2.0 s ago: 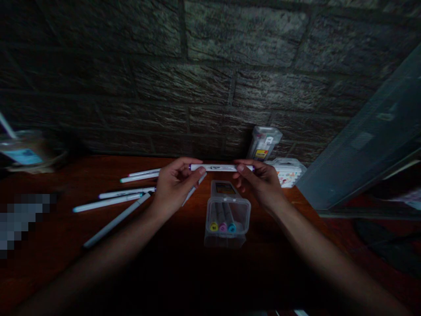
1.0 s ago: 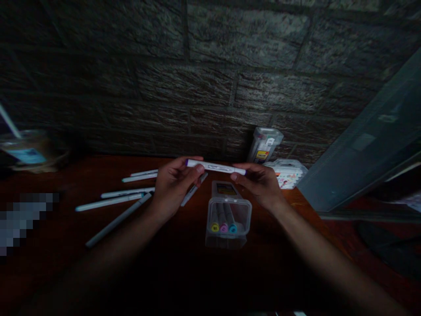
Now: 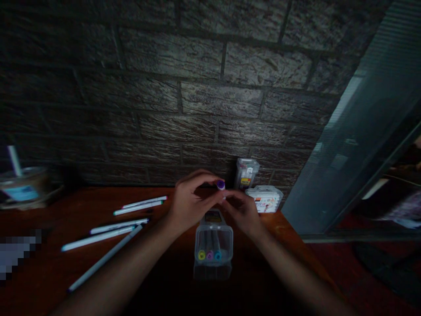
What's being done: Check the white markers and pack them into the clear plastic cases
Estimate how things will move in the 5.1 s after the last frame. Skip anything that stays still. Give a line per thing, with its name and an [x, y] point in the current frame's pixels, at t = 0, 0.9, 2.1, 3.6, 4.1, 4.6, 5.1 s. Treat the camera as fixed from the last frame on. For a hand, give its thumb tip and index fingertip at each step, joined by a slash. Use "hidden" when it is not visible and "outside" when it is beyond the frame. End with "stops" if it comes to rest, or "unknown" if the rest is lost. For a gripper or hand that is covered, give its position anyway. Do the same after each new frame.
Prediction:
white marker with purple ends: [222, 187] [215, 186] [226, 198] hidden [225, 258] [223, 250] [224, 249]
left hand: [226, 190]/[223, 184] [206, 187]/[203, 177] [209, 188]/[208, 186] [217, 199]/[217, 198] stops
right hand: [219, 201]/[218, 195] [227, 194]/[228, 186] [245, 221]/[243, 210] unknown

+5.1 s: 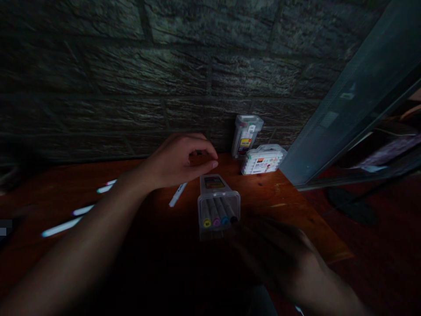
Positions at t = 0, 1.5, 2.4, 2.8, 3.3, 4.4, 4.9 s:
white marker with green ends: [106, 189] [134, 179] [179, 174] [204, 168] [197, 167] [195, 172] [191, 167]
left hand: [216, 163]/[218, 163] [133, 182]/[139, 177] [183, 175]/[190, 168] [197, 172]/[202, 162] [187, 169]/[190, 164] [186, 168]/[187, 164] [175, 162]/[182, 159]
right hand: [244, 244]/[234, 241] [224, 160]/[218, 162] [225, 155]/[219, 153] [219, 164]/[215, 160] [217, 162]/[216, 157] [215, 165]/[215, 162] [222, 157]/[216, 155]

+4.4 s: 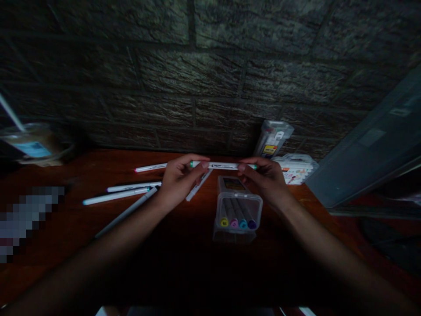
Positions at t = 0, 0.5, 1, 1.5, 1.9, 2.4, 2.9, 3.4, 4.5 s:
left hand: [209, 164]/[210, 161] [200, 156]/[206, 155] [196, 154]/[204, 154] [212, 170]/[210, 164] [207, 162]/[210, 158] [205, 157]/[208, 156] [212, 167]/[210, 165] [201, 155]/[205, 155] [205, 159]/[208, 160]
right hand: [238, 165]/[238, 163] [246, 158]/[240, 156] [251, 156]/[242, 154] [237, 168]/[240, 164] [244, 161]/[241, 158] [249, 156]/[243, 155] [238, 165]/[241, 164] [249, 157]/[243, 155] [247, 157]/[241, 156]

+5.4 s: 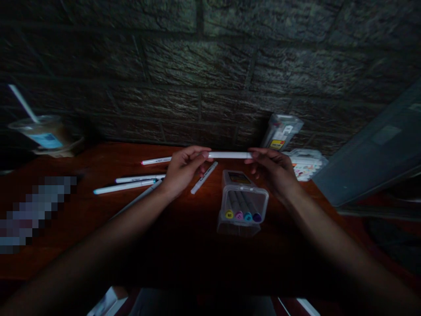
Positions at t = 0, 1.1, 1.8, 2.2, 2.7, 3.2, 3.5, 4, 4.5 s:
white marker with green ends: [230, 155] [231, 157] [230, 154] [229, 154] [248, 149] [253, 157] [264, 168] [246, 139] [228, 142]
left hand: [212, 154]/[213, 150] [215, 156]/[216, 156] [208, 147]/[211, 148] [219, 155]/[217, 149] [259, 151]/[256, 139] [263, 160]/[274, 144] [264, 170]/[275, 158] [242, 139]/[242, 124] [231, 146]/[233, 147]
right hand: [253, 153]/[250, 149] [250, 154]/[248, 156] [245, 159]/[246, 153] [244, 162]/[247, 156] [246, 161]/[247, 154] [246, 163]/[250, 162] [246, 165]/[253, 165] [253, 159]/[265, 154] [220, 145]/[224, 133]

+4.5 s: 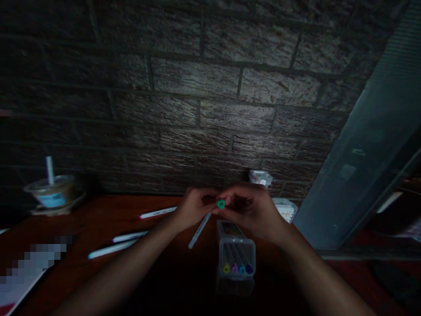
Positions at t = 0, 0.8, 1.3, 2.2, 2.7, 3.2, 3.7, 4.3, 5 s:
white marker with green ends: [220, 204] [232, 199] [239, 183] [225, 192] [230, 192] [217, 196] [246, 204] [256, 217] [249, 222]
left hand: [222, 204]/[223, 204] [225, 204]/[229, 198] [222, 193]/[226, 187] [227, 197]/[228, 186] [219, 199]/[222, 193] [220, 197]/[224, 192] [226, 205]/[235, 197] [236, 216]/[236, 208] [237, 219]/[239, 211]
right hand: [216, 211]/[217, 203] [244, 211]/[232, 198] [255, 172]/[256, 177] [228, 201]/[230, 196] [237, 196]/[239, 187] [259, 195]/[255, 176] [263, 213]/[254, 204] [280, 230]/[280, 222] [273, 231]/[269, 244]

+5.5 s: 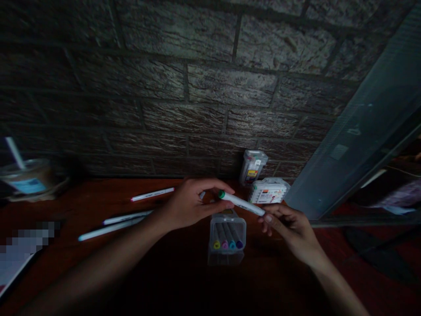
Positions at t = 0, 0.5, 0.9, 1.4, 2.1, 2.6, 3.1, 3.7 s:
white marker with green ends: [242, 204] [248, 199] [235, 180] [235, 188] [234, 188] [233, 188] [232, 193] [235, 192]
left hand: [232, 205]/[235, 196] [226, 196]/[229, 191] [214, 182]/[215, 176] [219, 187]/[220, 182] [218, 188]/[220, 183] [218, 189]/[220, 183] [214, 190]/[217, 188] [217, 190]/[222, 189]
right hand: [264, 215]/[260, 217] [265, 210]/[271, 204] [253, 185]/[256, 180] [252, 197]/[254, 190] [250, 196]/[250, 189] [249, 197]/[250, 190] [248, 203]/[249, 194] [250, 200]/[253, 194]

